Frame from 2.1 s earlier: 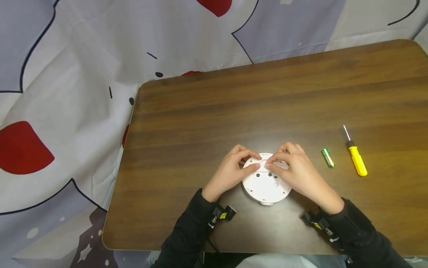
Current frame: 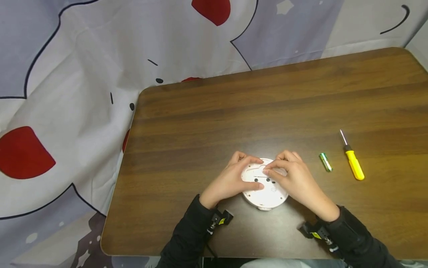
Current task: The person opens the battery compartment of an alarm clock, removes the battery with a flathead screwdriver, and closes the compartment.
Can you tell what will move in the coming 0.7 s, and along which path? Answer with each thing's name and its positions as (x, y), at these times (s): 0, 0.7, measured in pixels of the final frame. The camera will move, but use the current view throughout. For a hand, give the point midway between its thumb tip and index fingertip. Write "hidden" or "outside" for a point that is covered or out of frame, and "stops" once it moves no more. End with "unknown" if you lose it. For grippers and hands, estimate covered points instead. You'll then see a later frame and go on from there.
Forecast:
left hand: (260, 174) (256, 166)

